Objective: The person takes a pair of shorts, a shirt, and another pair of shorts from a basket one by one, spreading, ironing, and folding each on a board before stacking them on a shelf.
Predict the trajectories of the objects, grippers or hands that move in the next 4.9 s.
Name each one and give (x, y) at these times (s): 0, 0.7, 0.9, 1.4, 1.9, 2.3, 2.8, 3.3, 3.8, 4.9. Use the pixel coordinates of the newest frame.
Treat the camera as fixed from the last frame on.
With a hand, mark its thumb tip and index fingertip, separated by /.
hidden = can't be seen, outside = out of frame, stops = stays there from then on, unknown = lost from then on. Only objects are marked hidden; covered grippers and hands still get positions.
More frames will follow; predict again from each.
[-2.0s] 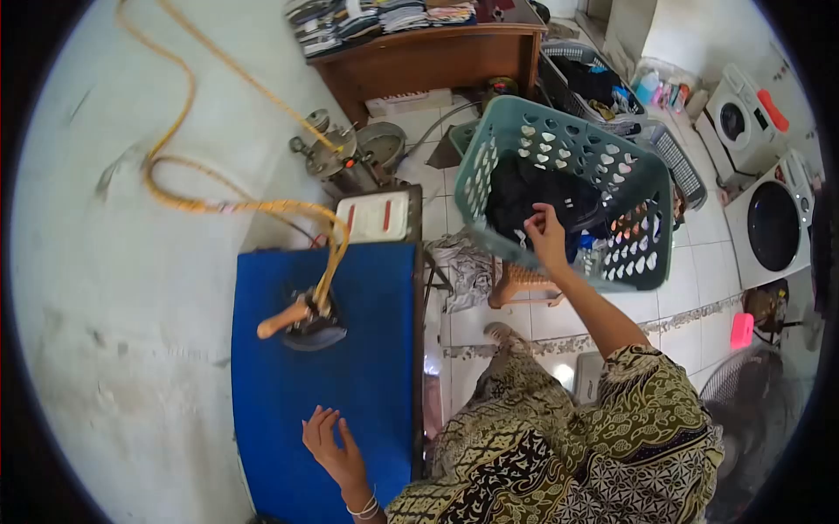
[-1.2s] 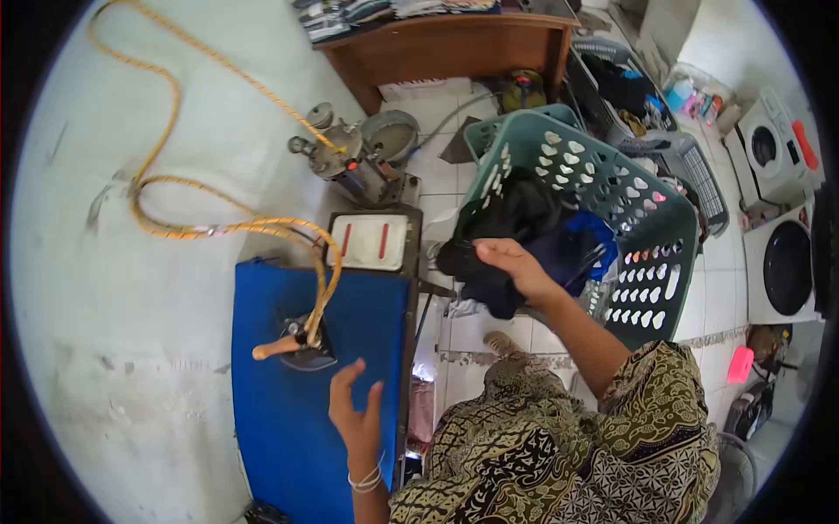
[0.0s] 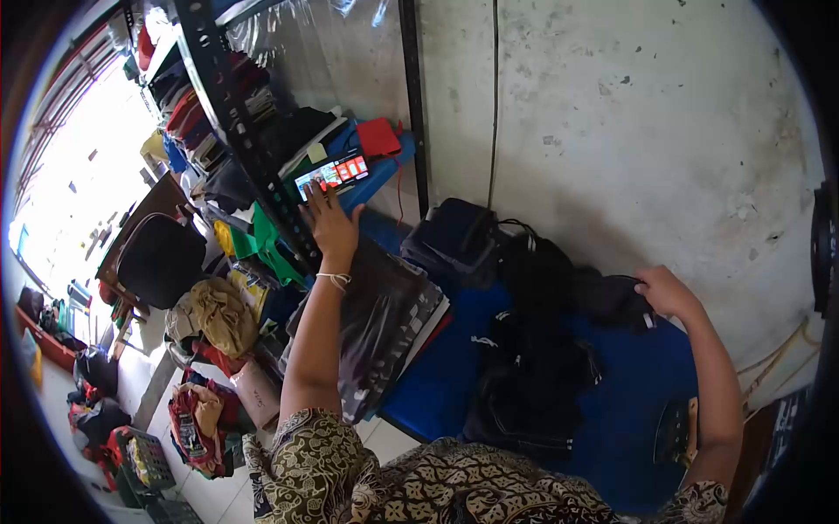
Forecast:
navy shorts with white stripes: (531, 380) (527, 380) (533, 391) (662, 447) (660, 466) outside (668, 478) outside hidden hidden
black shorts with white stripes: (557, 282) (543, 266) stops
left hand: (360, 204)/(326, 184) (364, 203)/(334, 182) (364, 201)/(330, 181) (623, 371)/(627, 358) (664, 414)/(672, 404) (588, 468)/(600, 448) (576, 474)/(599, 440) (559, 428)/(580, 395) (716, 439)/(706, 422) (805, 251)/(814, 249)
right hand: (642, 286)/(642, 283) (531, 399)/(541, 371) (551, 408)/(561, 387) (706, 365)/(686, 352) (626, 431)/(615, 417) (666, 503)/outside (669, 460)/(664, 451) unknown

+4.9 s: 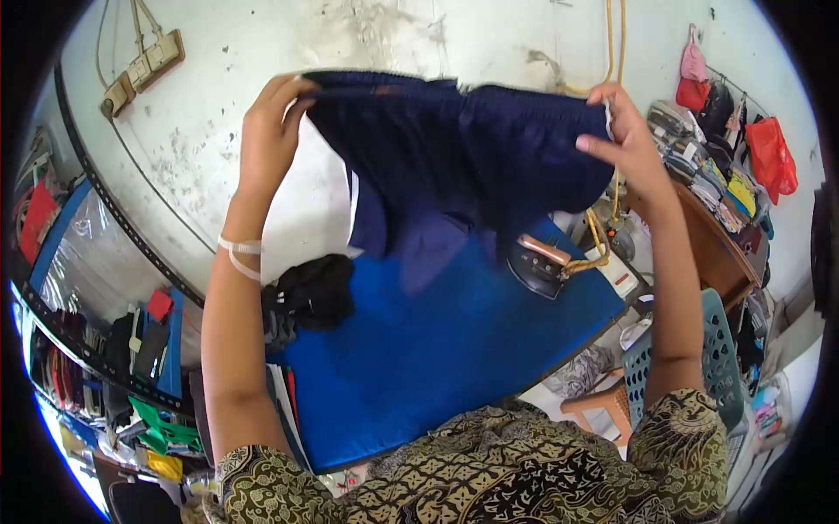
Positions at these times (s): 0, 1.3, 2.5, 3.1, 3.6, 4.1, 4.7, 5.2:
navy shorts with white stripes: (452, 157) (408, 358) (416, 359) (405, 354) (439, 363) (443, 364) stops
steam iron with wooden handle: (539, 266) (539, 266) (511, 270) (529, 254) stops
left hand: (307, 100)/(311, 87) (379, 423)/(349, 417) (361, 428)/(356, 432) (323, 359)/(313, 354) (369, 415)/(367, 403) (396, 410)/(384, 402) (439, 310)/(432, 294) unknown
right hand: (580, 146)/(585, 98) (551, 281)/(555, 252) (510, 260)/(520, 262) (376, 237)/(381, 234) (517, 326)/(520, 327) (551, 328)/(553, 322) (470, 278)/(465, 262) (528, 244)/(533, 239)

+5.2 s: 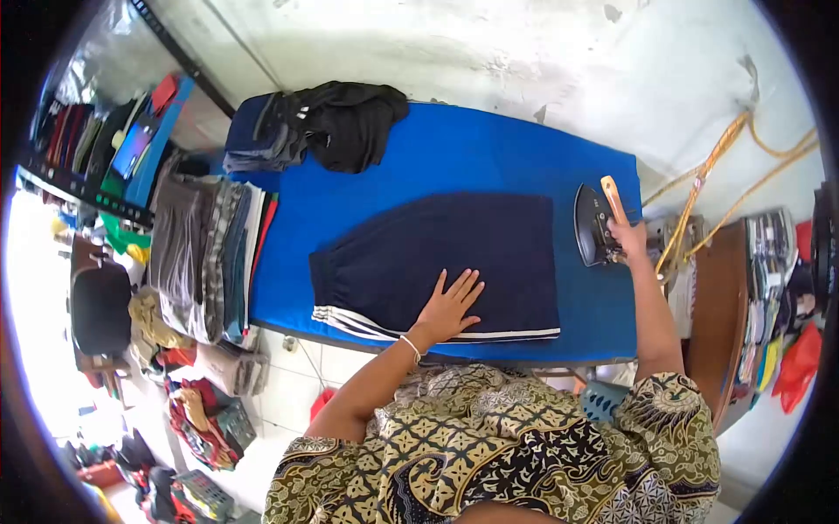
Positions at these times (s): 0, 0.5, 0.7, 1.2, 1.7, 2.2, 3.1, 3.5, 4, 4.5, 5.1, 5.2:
navy shorts with white stripes: (439, 266) (439, 266) (439, 266) (439, 266) (439, 266) (446, 274) (429, 293) (490, 293) (494, 301) (494, 301) (500, 297) (499, 296)
steam iron with wooden handle: (600, 223) (464, 225) (428, 231) (493, 249) (499, 326) (595, 237) (599, 235) (599, 235) (599, 235) (538, 274) (609, 265) (613, 269)
right hand: (610, 222)/(617, 220) (468, 218)/(485, 219) (430, 224)/(447, 226) (499, 242)/(507, 251) (509, 334)/(523, 328) (582, 202)/(581, 176) (425, 315)/(436, 283) (515, 283)/(537, 250) (614, 241)/(642, 214) (557, 269)/(560, 247) (616, 261)/(631, 251) (606, 268)/(631, 244)

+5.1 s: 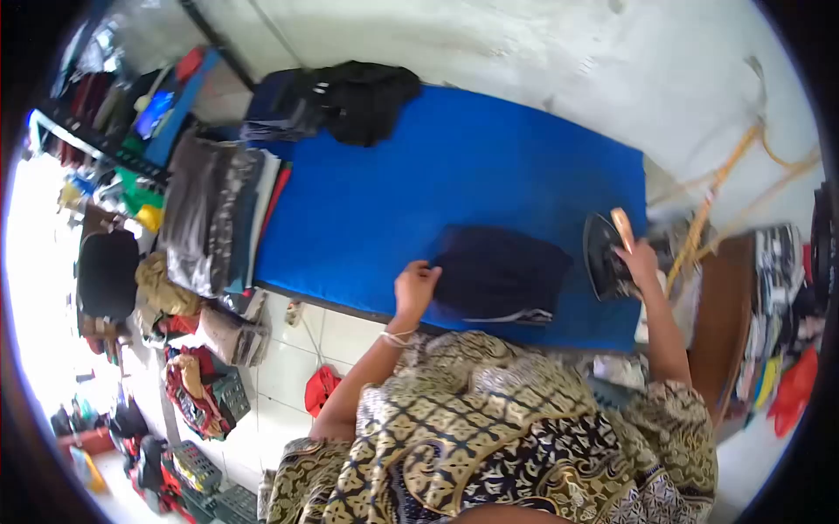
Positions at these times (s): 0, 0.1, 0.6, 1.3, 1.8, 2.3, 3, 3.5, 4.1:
navy shorts with white stripes: (498, 275) (497, 273) (296, 216) (184, 221) stops
black shorts with white stripes: (367, 101) (367, 101) (367, 101) (369, 106) (352, 173) (483, 271) (476, 277) (389, 208) (515, 200)
left hand: (437, 269)/(425, 264) (449, 266)/(434, 260) (259, 262)/(255, 258) (140, 268)/(136, 268) (312, 209)/(298, 167) (495, 330)/(466, 277) (413, 316)/(454, 254) (295, 223)/(274, 224) (402, 258)/(403, 247)
right hand: (617, 250)/(633, 241) (605, 253)/(631, 230) (321, 177)/(326, 158) (360, 118)/(366, 109) (352, 49)/(347, 57) (516, 231)/(505, 207) (462, 322)/(453, 290) (406, 229)/(442, 219) (599, 74)/(613, 53)

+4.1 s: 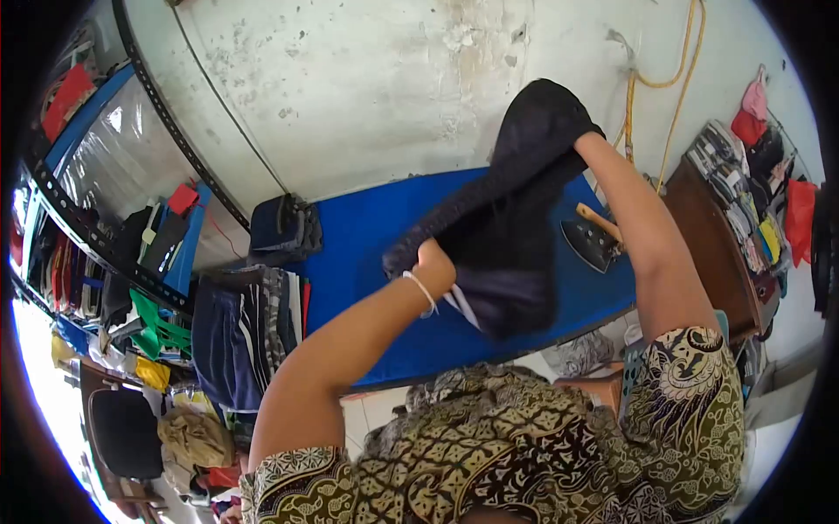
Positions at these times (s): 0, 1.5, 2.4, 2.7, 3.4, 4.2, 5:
black shorts with white stripes: (511, 223) (505, 131) (570, 126) (508, 194) (449, 298) stops
steam iron with wooden handle: (593, 240) (593, 240) (593, 240) (593, 240) (593, 240) (451, 254) (443, 325)
left hand: (452, 302)/(447, 297) (421, 65)/(413, 44) (508, 60)/(494, 42) (427, 146)/(429, 154) (415, 291)/(394, 271) (384, 338)/(373, 321) (364, 330)/(365, 319)
right hand: (526, 116)/(527, 99) (626, 103)/(631, 94) (682, 107)/(684, 88) (596, 234)/(597, 194) (511, 243)/(510, 221) (453, 244)/(467, 246) (441, 317)/(460, 314)

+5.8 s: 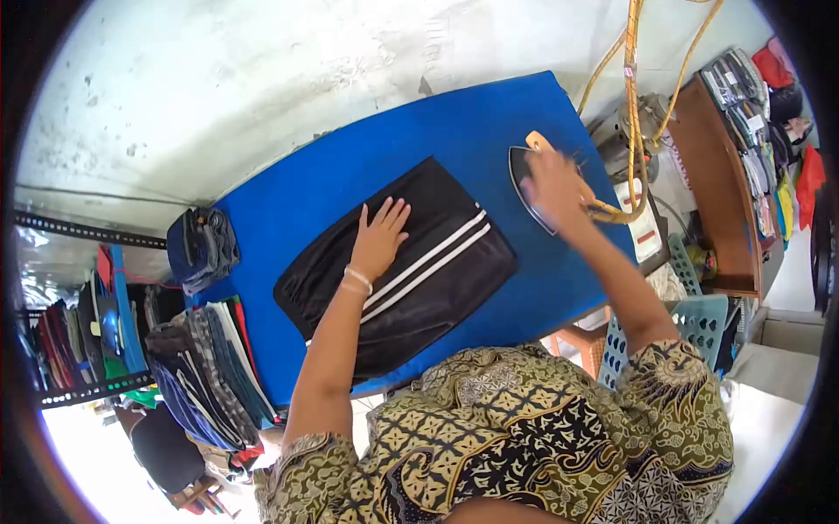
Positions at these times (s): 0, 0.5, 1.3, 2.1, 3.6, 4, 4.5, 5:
black shorts with white stripes: (400, 275) (401, 283) (354, 307) (334, 317) (371, 280) (372, 277) (396, 265) (160, 440)
steam iron with wooden handle: (540, 186) (548, 184) (548, 184) (548, 184) (380, 299) (384, 289) (426, 312) (426, 312)
left hand: (406, 234)/(407, 208) (424, 166)/(435, 162) (320, 221)/(327, 219) (284, 316)/(279, 300) (322, 262)/(324, 250) (334, 258)/(313, 241) (332, 268)/(318, 257) (180, 457)/(175, 463)
right hand: (527, 184)/(534, 158) (497, 268)/(503, 254) (422, 342)/(431, 335) (326, 369)/(330, 352) (427, 274)/(437, 256) (457, 254)/(462, 253) (483, 262)/(497, 247) (150, 339)/(151, 321)

